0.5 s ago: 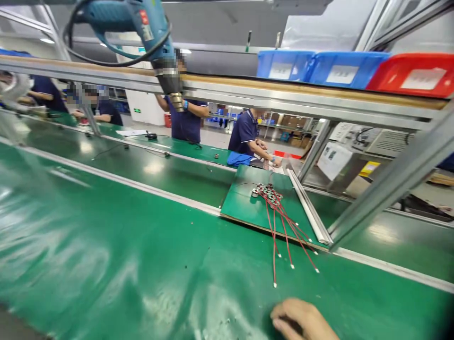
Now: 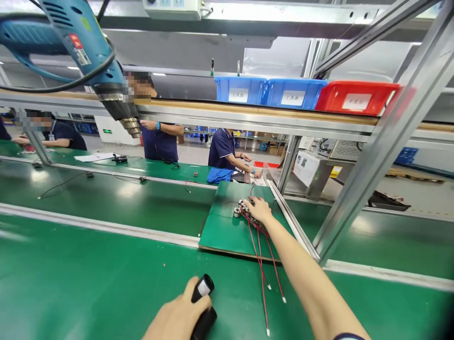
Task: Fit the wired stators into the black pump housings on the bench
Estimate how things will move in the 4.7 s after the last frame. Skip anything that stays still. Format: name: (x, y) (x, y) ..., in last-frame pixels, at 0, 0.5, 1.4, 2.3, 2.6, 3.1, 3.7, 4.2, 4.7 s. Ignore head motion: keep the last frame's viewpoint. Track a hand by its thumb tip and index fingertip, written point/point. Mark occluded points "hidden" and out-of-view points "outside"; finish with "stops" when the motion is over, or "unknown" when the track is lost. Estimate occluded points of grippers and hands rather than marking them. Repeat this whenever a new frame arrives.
black pump housing: (204, 324) (203, 318) (201, 308) (202, 304) (202, 310) (202, 311) (239, 334) outside outside
black pump housing: (203, 288) (202, 284) (199, 278) (199, 279) (200, 280) (201, 278) (209, 271) stops
wired stator with green board: hidden hidden (231, 220) (231, 220) (231, 220) (227, 227) (256, 303) (262, 329) outside
right hand: (245, 201)/(248, 198) (224, 214)/(231, 222) (258, 250)/(252, 256) (244, 202)/(247, 200) (237, 209)/(233, 207) (228, 230)/(224, 219) (263, 313)/(255, 288) outside/(262, 313) outside

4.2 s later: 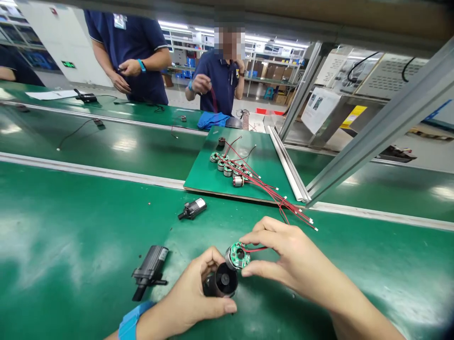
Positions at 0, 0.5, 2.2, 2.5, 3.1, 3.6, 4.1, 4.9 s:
black pump housing: (221, 281) (221, 266) (222, 270) (221, 297) stops
black pump housing: (150, 269) (150, 269) (150, 269) (160, 257) (204, 247) (207, 261) (210, 264) (215, 260)
wired stator with green board: (238, 256) (230, 272) hidden hidden hidden hidden hidden hidden
wired stator with green board: (238, 180) (238, 180) (238, 180) (238, 180) (233, 193) (219, 254) (216, 253) hidden
left hand: (235, 307)/(225, 273) (227, 286)/(235, 254) (225, 271)/(235, 259) (174, 254)/(164, 232) (212, 254)/(212, 229) (222, 273)/(220, 242) (220, 270)/(209, 233) (223, 258)/(227, 247)
right hand: (243, 276)/(238, 245) (238, 280)/(234, 266) (232, 273)/(232, 262) unknown

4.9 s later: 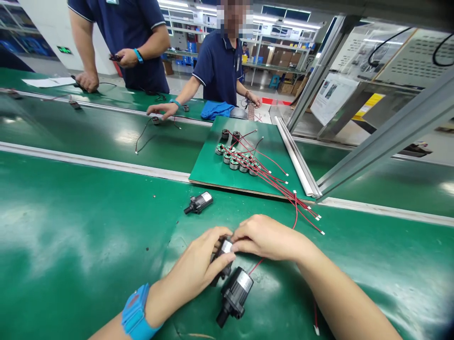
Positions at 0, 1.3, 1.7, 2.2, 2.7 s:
black pump housing: (223, 255) (222, 277) stops
black pump housing: (199, 202) (204, 232) (206, 238) (208, 233) (208, 229)
wired stator with green board: (244, 166) (211, 215) (210, 230) (210, 231) hidden
left hand: (232, 254)/(235, 242) (213, 235)/(211, 221) (212, 241)/(208, 213) (213, 241)/(218, 236) (210, 235)/(211, 220)
right hand: (230, 248)/(231, 248) (214, 225)/(208, 203) (204, 245)/(209, 222) (201, 250)/(209, 229) (212, 225)/(211, 216)

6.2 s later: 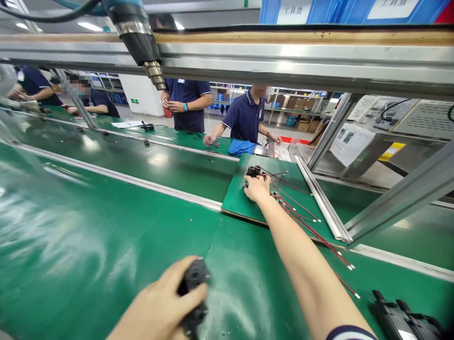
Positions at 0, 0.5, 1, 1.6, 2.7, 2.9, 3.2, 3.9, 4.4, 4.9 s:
black pump housing: (193, 316) (252, 280) (259, 289) (263, 298) outside outside stops
black pump housing: (195, 279) (247, 242) (253, 242) (253, 242) (252, 240) (247, 238) (248, 258) (250, 269) (250, 273) (259, 274)
wired stator with green board: (248, 184) (280, 235) (289, 291) (272, 297) hidden hidden hidden hidden hidden hidden
wired stator with green board: hidden hidden (275, 201) (275, 201) (275, 201) (275, 201) (272, 199) (260, 262) (257, 271) hidden
left hand: (194, 313)/(212, 286) (247, 303)/(253, 262) (266, 305)/(268, 279) (278, 321)/(268, 273) (232, 247)/(257, 247) (237, 250)/(252, 246) (251, 269)/(251, 247) (256, 280)/(249, 244) (252, 281)/(255, 270) (251, 264)/(256, 257)
right hand: (246, 184)/(246, 177) (285, 243)/(280, 223) (290, 316)/(283, 276) (271, 321)/(274, 291) (275, 303)/(271, 301) (277, 229)/(272, 219) (276, 200)/(269, 193) (258, 278)/(254, 254) (251, 288)/(249, 265) (264, 274)/(274, 282)

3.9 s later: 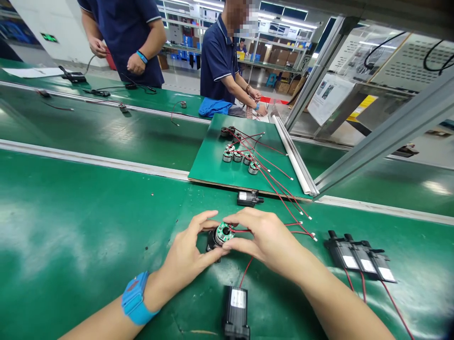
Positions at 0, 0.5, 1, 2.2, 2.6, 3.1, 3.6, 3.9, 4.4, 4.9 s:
black pump housing: (236, 312) (236, 312) (236, 312) (236, 312) (236, 312) (236, 312) (236, 312) (236, 312) (236, 312) (246, 290)
black pump housing: (215, 241) (216, 244) (228, 241) (230, 265) (230, 265) (230, 265) (230, 265) (230, 265) (230, 265) (234, 259)
black pump housing: (249, 198) (249, 198) (249, 198) (247, 207) (220, 204) (224, 231) (227, 230) (228, 232) (230, 224) (227, 239)
wired stator with green board: (254, 167) (254, 167) (254, 167) (252, 170) (252, 176) (232, 225) (232, 227) (234, 230) hidden hidden
left hand: (225, 248)/(216, 214) (220, 250)/(223, 239) (220, 233)/(226, 225) (247, 209)/(244, 199) (230, 211)/(220, 186) (234, 239)/(228, 201) (233, 237)/(228, 217) (230, 236)/(237, 226) (231, 220)/(235, 211) (246, 300)/(243, 277)
right hand: (224, 248)/(221, 224) (216, 259)/(216, 235) (234, 239)/(245, 244) (259, 175)/(252, 162) (255, 181)/(253, 169) (238, 236)/(232, 215) (235, 238)/(229, 218) (232, 238)/(231, 224) (234, 218)/(234, 220) (251, 256)/(243, 238)

